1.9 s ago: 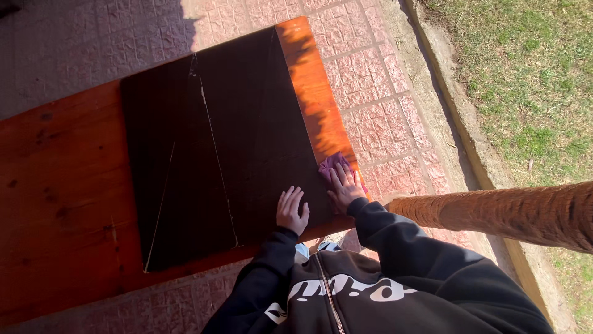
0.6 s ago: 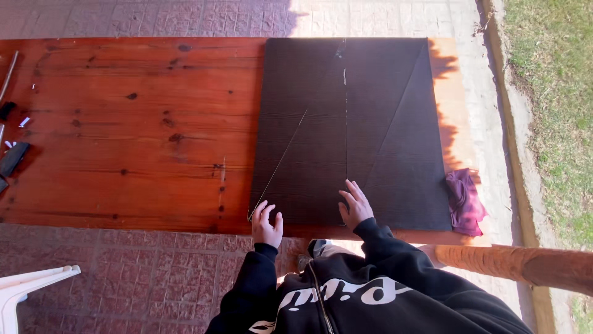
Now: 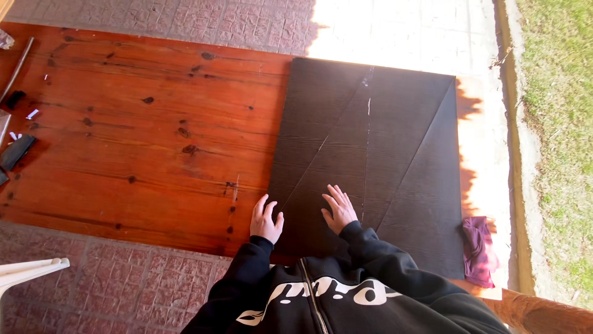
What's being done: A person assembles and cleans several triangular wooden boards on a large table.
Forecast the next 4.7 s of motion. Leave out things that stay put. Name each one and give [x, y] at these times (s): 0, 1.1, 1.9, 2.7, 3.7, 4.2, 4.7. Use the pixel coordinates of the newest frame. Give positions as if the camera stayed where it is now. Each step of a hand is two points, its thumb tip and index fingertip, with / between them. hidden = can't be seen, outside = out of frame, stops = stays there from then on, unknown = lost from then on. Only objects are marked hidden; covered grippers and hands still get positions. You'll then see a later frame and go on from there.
dark right-triangle wooden board: [313, 109] [313, 109] [313, 109] [306, 111] [309, 115] [308, 113] [281, 125]
left hand: [281, 211]/[276, 201] [279, 218]/[274, 195] [278, 215]/[271, 194] [266, 218]/[266, 191] [276, 172]/[272, 179] [276, 175]/[269, 183] [249, 196]/[247, 202]
right hand: [324, 210]/[323, 194] [286, 212]/[288, 198] [286, 211]/[288, 197] [285, 210]/[288, 197] [294, 163]/[296, 161] [295, 161]/[301, 153] [270, 177]/[277, 164]

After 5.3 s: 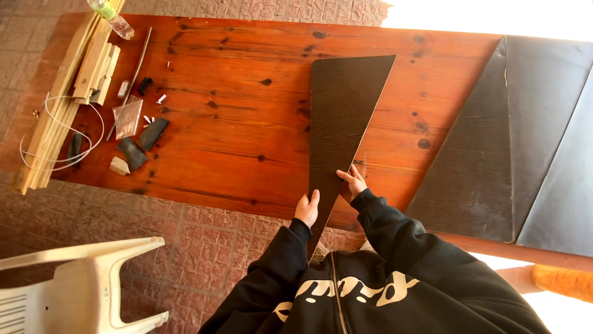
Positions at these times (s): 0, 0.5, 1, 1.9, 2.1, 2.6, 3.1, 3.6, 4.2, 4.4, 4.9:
dark right-triangle wooden board: [338, 116] [334, 105] [328, 84] stops
left hand: [319, 188]/[312, 194] [305, 177]/[297, 181] [295, 161]/[287, 159] [295, 157]/[287, 158] [295, 156]/[286, 157] [292, 150]/[285, 155] [289, 153]/[285, 155] [287, 156]/[285, 152] [288, 165]/[287, 160] [285, 164]/[282, 159] [344, 187]/[344, 183]
right hand: [335, 169]/[340, 156] [325, 159]/[329, 153] [319, 134]/[319, 133] [312, 129]/[323, 144] [313, 131]/[321, 143] [311, 133]/[321, 142] [313, 132]/[320, 142] [320, 131]/[321, 141] [325, 169]/[328, 174] [325, 175]/[326, 183] [351, 204]/[349, 212]

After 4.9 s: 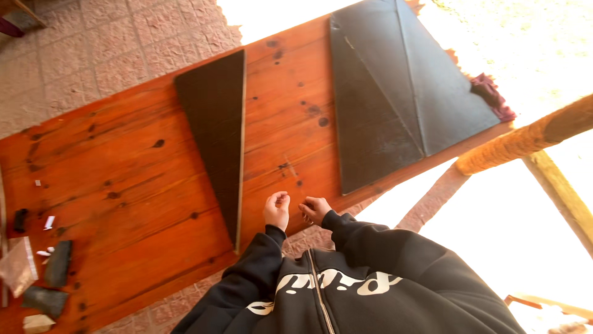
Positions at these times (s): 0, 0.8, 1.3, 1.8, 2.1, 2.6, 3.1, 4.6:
dark triangular wooden board with chipped tip: [366, 125] [366, 125] [366, 125] [366, 125] [366, 125] [368, 115] [361, 123] [328, 166]
left hand: [285, 196]/[283, 193] [347, 179]/[347, 181] [350, 153]/[341, 148] [365, 142]/[337, 147] [367, 138]/[340, 148] [358, 127]/[340, 141] [353, 134]/[340, 151] [312, 190]/[306, 203]
right hand: [299, 207]/[302, 214] [380, 205]/[380, 207] [399, 155]/[400, 154] [406, 125]/[406, 114] [399, 127]/[399, 113] [398, 125]/[397, 113] [400, 123]/[398, 113] [349, 155]/[349, 161]

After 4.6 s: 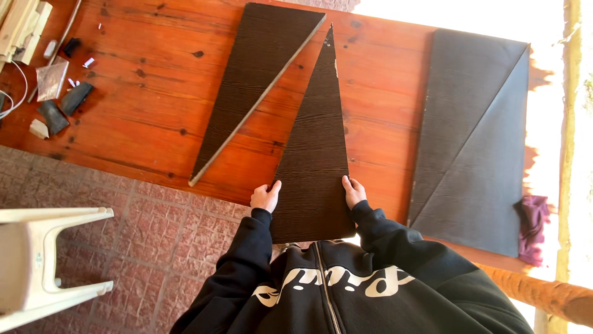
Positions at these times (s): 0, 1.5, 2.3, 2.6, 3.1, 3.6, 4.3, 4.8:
dark triangular wooden board with chipped tip: [317, 172] [287, 157] [280, 148] [276, 145] [268, 139] stops
left hand: [281, 181]/[273, 187] [214, 143]/[203, 136] [218, 147]/[215, 139] [218, 145]/[214, 137] [215, 142]/[212, 133] [216, 142]/[213, 134] [214, 146]/[209, 135] [212, 153]/[207, 147]
right hand: [340, 176]/[339, 181] [309, 163]/[309, 169] [303, 159]/[303, 165] [295, 153]/[303, 164] [287, 147]/[300, 166] [285, 147]/[298, 165] [290, 159]/[298, 172] [294, 168]/[301, 179]

